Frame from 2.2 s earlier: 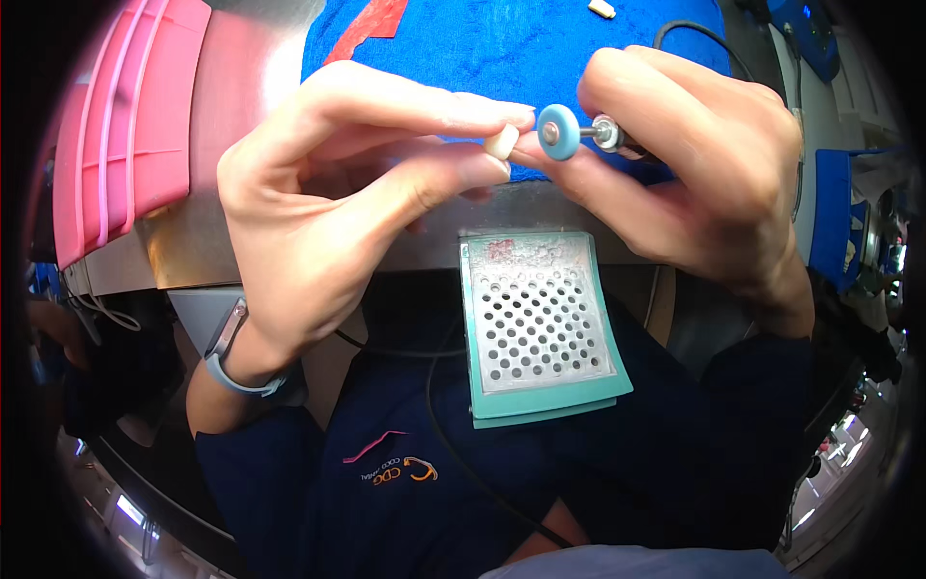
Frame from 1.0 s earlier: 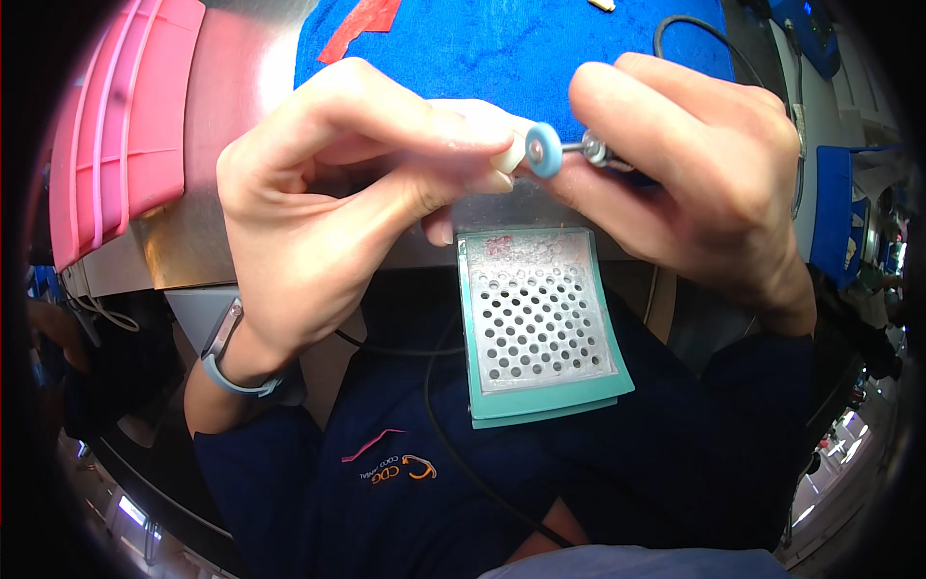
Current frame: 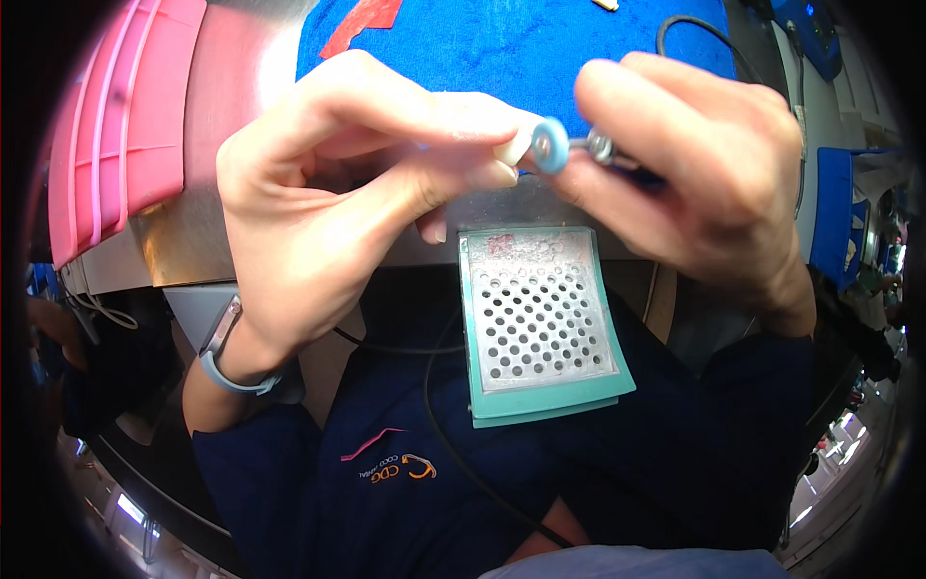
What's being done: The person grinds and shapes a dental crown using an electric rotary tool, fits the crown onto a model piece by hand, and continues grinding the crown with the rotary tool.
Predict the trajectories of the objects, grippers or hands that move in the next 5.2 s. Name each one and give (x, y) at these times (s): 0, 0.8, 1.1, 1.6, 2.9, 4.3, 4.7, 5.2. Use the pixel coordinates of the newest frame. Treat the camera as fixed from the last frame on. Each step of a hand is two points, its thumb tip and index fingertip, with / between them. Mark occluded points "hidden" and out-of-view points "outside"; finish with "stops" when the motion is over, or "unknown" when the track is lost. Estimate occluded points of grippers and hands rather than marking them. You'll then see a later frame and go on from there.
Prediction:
white dental crown: (515, 148) (430, 156) (460, 156) (437, 143) (497, 156) (515, 150) stops
electric rotary tool with blue wheel: (608, 149) (516, 168) (537, 174) (566, 126) (582, 166) (616, 131) (609, 142) (608, 147)
left hand: (459, 161)/(459, 140) (390, 173)/(385, 150) (412, 169)/(412, 149) (403, 162)/(388, 116) (454, 163)/(447, 146) (463, 162)/(454, 139) (466, 161)/(452, 139) (458, 158)/(454, 145)
right hand: (568, 154)/(609, 130) (488, 159)/(504, 131) (502, 164)/(528, 133) (501, 154)/(543, 122) (541, 155)/(579, 129) (562, 146)/(606, 118) (556, 155)/(600, 126) (570, 155)/(604, 138)

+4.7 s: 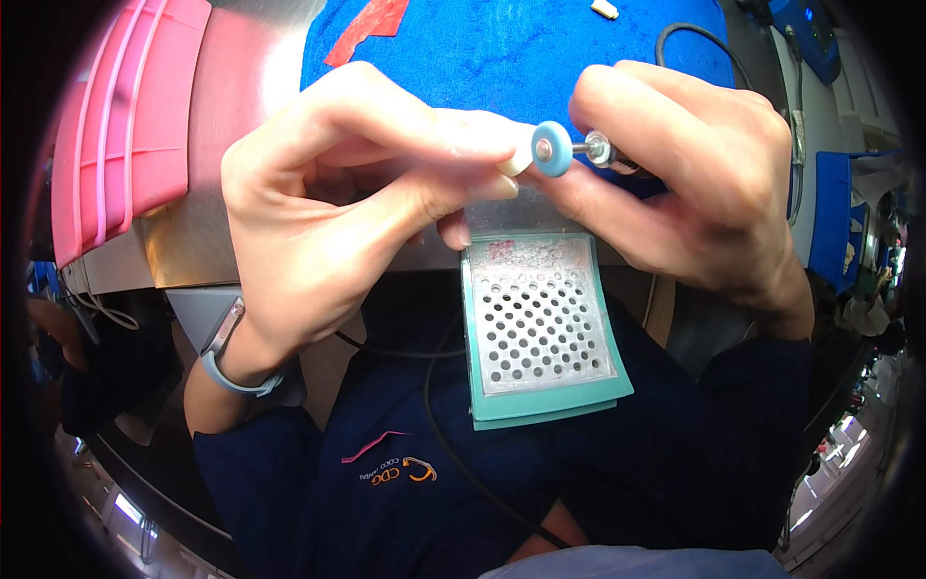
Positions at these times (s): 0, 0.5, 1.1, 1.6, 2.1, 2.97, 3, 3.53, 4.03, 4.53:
white dental crown: (517, 159) (516, 159) (499, 144) (495, 139) (496, 162) (507, 160) (510, 158) (508, 165) (509, 166) (499, 148)
electric rotary tool with blue wheel: (605, 151) (604, 155) (612, 138) (606, 141) (577, 154) (587, 168) (592, 159) (593, 163) (587, 176) (619, 131)
left hand: (466, 169)/(452, 148) (458, 166)/(454, 154) (453, 163)/(453, 127) (465, 160)/(458, 110) (461, 174)/(445, 150) (463, 170)/(457, 151) (465, 169)/(460, 152) (464, 178)/(464, 150) (460, 172)/(460, 150) (460, 167)/(462, 132)
right hand: (553, 163)/(596, 135) (567, 163)/(600, 146) (548, 146)/(580, 118) (553, 152)/(583, 120) (559, 161)/(584, 131) (569, 168)/(598, 146) (570, 168)/(599, 144) (560, 167)/(597, 140) (556, 170)/(586, 146) (552, 146)/(590, 126)

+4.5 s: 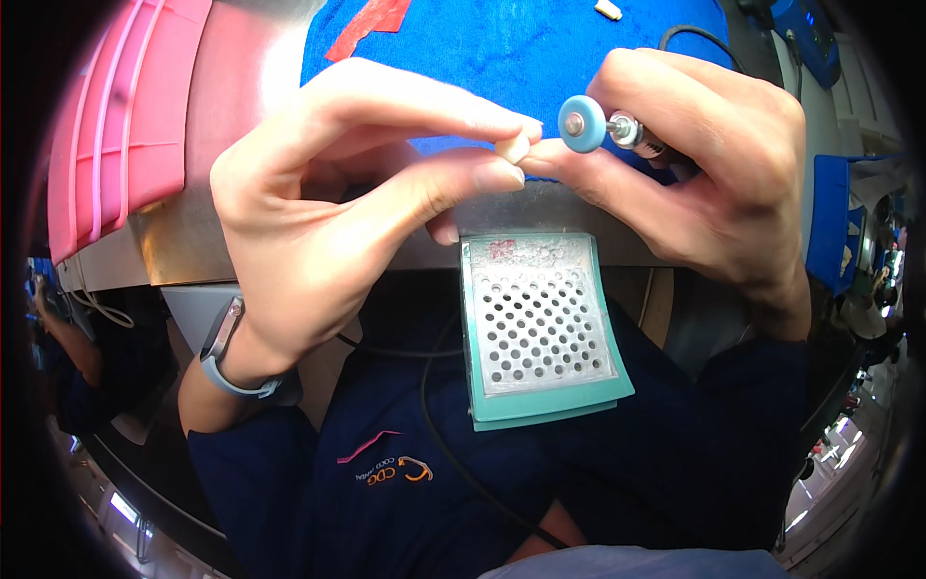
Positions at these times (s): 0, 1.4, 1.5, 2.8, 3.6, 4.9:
white dental crown: (514, 148) (503, 163) (502, 163) (486, 157) (561, 158) (523, 166)
electric rotary tool with blue wheel: (634, 135) (590, 174) (589, 174) (585, 153) (636, 148) (598, 168)
left hand: (472, 166)/(477, 129) (455, 172)/(455, 140) (454, 172)/(454, 140) (440, 169)/(441, 142) (510, 169)/(510, 129) (460, 154)/(463, 158)
right hand: (565, 148)/(605, 129) (552, 161)/(595, 141) (552, 161)/(595, 141) (541, 167)/(576, 137) (598, 158)/(641, 134) (580, 170)/(606, 149)

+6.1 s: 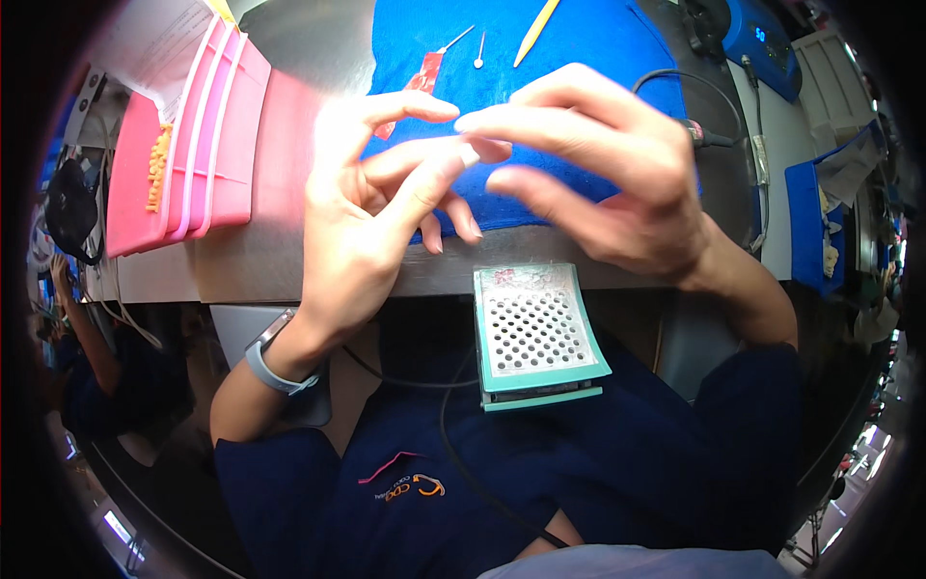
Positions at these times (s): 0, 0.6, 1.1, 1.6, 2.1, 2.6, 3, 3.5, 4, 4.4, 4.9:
white dental crown: (469, 153) hidden hidden (523, 128) (514, 161) (506, 165) (511, 179) (502, 163) (504, 166) stops
small yellowish tooth model piece: hidden hidden hidden hidden (490, 162) (478, 159) (489, 179) (482, 171) (503, 178) (508, 178) (510, 171)
left hand: (447, 157)/(438, 114) (409, 89)/(449, 53) (577, 90)/(588, 68) (464, 149)/(453, 112) (487, 184)/(475, 144) (476, 181)/(463, 138) (483, 200)/(479, 148) (471, 193)/(464, 149) (471, 203)/(459, 150) (463, 198)/(479, 147) (459, 195)/(477, 153)
right hand: (520, 171)/(498, 128) (635, 56)/(624, 36) (646, 28)/(630, 11) (540, 154)/(528, 114) (541, 181)/(518, 146) (531, 188)/(513, 156) (536, 187)/(524, 150) (532, 178)/(518, 155) (538, 205)/(523, 136) (538, 200)/(532, 134) (541, 186)/(534, 131)

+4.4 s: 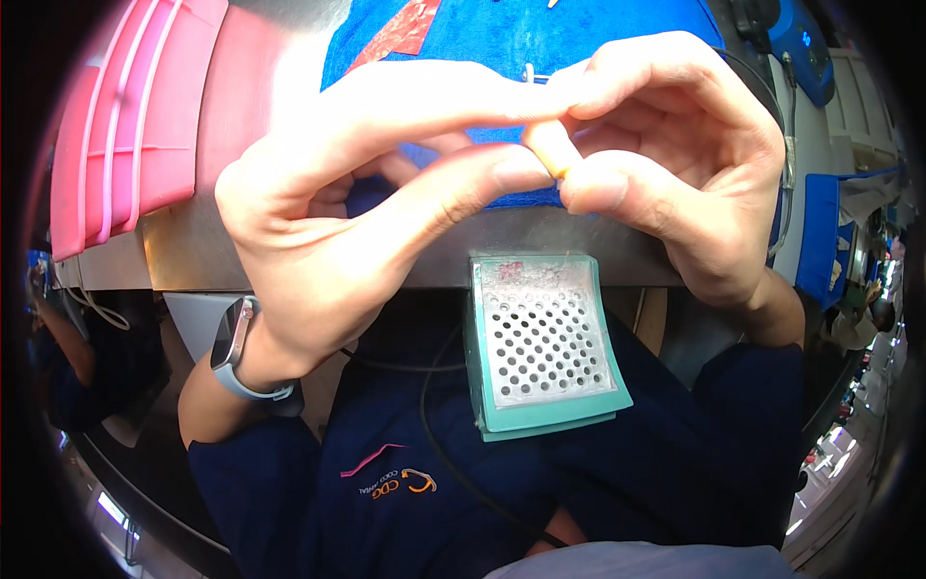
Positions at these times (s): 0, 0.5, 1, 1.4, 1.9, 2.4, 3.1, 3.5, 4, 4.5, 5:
white dental crown: (541, 135) (545, 127) (538, 129) (543, 121) (536, 134) (531, 114) (535, 143) (537, 142) (485, 95) (514, 129) (523, 143)
electric rotary tool with blue wheel: (538, 77) (538, 77) (538, 77) (538, 77) (538, 77) (538, 77) (538, 77) (538, 77) (538, 77) (618, 69) (628, 124)
small yellowish tooth model piece: (560, 158) (564, 146) (551, 150) (543, 141) (540, 154) (550, 134) (560, 161) (560, 160) (527, 122) hidden hidden
left hand: (472, 171)/(506, 99) (465, 165)/(500, 107) (474, 170)/(514, 97) (479, 153)/(520, 86) (473, 164)/(514, 86) (488, 159)/(506, 71) (487, 181)/(514, 101) (495, 178)/(527, 104) (452, 118)/(454, 60) (489, 151)/(487, 84) (490, 159)/(478, 110)
right hand: (577, 184)/(583, 92) (584, 165)/(580, 87) (577, 178)/(582, 100) (565, 181)/(584, 107) (556, 181)/(558, 105) (568, 149)/(520, 129) (570, 169)/(528, 174) (575, 164)/(530, 177) (574, 122)/(532, 111) (597, 76)/(614, 26) (576, 155)/(598, 96)

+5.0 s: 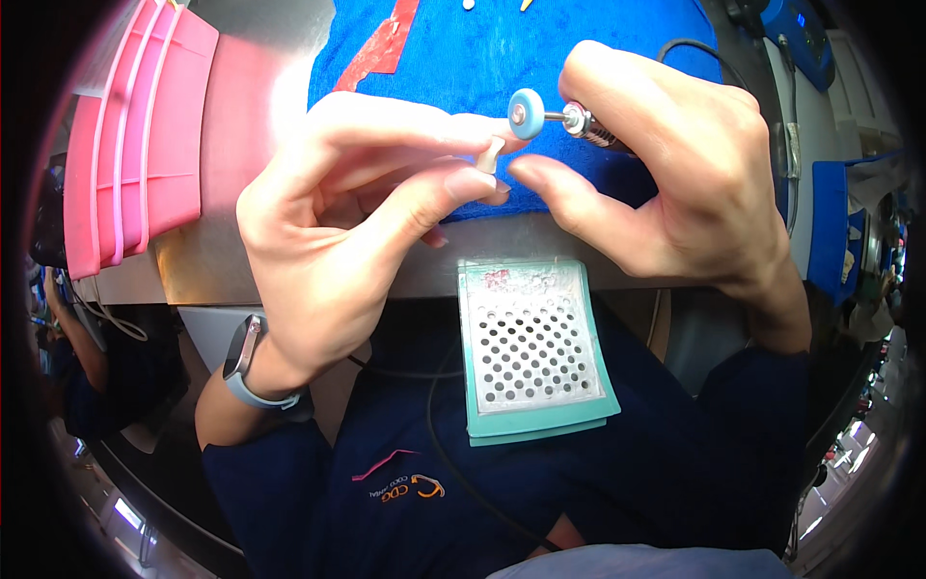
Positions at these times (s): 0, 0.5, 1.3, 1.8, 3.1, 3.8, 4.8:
white dental crown: (489, 155) (500, 178) (503, 186) (505, 188) (510, 187) (505, 173) (501, 200)
electric rotary tool with blue wheel: (590, 124) (587, 153) (587, 172) (587, 181) (593, 174) (613, 154) (581, 180)
left hand: (458, 173)/(442, 126) (468, 189)/(455, 159) (462, 189)/(455, 174) (458, 187)/(457, 170) (462, 189)/(463, 176) (478, 193)/(475, 140) (464, 193)/(455, 186)
right hand: (550, 161)/(561, 99) (546, 182)/(579, 127) (546, 184)/(583, 147) (543, 185)/(592, 155) (547, 187)/(577, 152) (550, 163)/(602, 152) (536, 191)/(566, 163)

